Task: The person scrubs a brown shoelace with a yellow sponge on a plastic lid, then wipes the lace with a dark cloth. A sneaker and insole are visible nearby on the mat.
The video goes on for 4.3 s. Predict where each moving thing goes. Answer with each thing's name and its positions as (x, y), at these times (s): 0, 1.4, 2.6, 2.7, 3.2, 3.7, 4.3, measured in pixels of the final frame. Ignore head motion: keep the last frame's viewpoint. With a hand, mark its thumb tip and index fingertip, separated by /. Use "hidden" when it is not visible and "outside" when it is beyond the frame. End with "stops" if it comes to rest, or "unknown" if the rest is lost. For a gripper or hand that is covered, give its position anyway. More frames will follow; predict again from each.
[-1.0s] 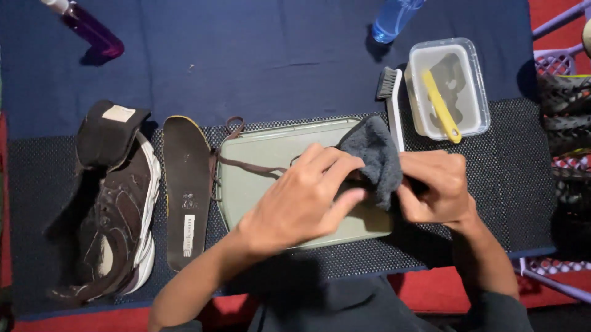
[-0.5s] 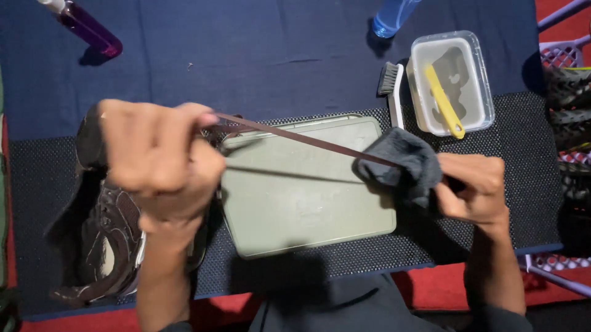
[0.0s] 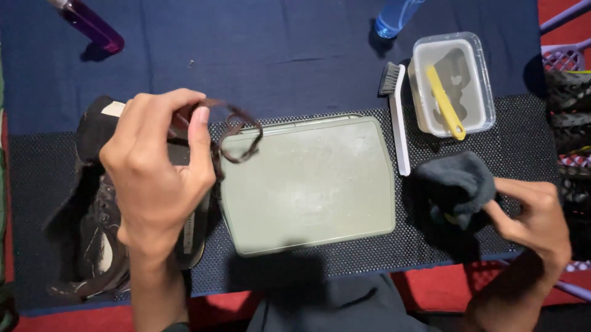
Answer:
brown shoelace: (235, 131) (212, 135) (212, 135) (209, 138) (311, 176) (318, 120) (308, 120)
pale green plastic tub: (307, 184) (300, 53) stops
dark insole with yellow edge: (191, 226) (191, 226) (191, 226) (191, 226) (191, 226) (191, 226) (187, 176)
left hand: (195, 109)/(199, 105) (162, 100)/(192, 112) (221, 175)/(192, 140) (219, 169)/(200, 141) (292, 180)/(302, 174) (279, 141)/(301, 116) (213, 221)/(194, 195)
right hand: (482, 196)/(478, 185) (410, 65)/(417, 75) (325, 183)/(316, 148) (321, 190)/(310, 157) (317, 190)/(307, 154) (346, 134)/(340, 109) (361, 161)/(360, 142)

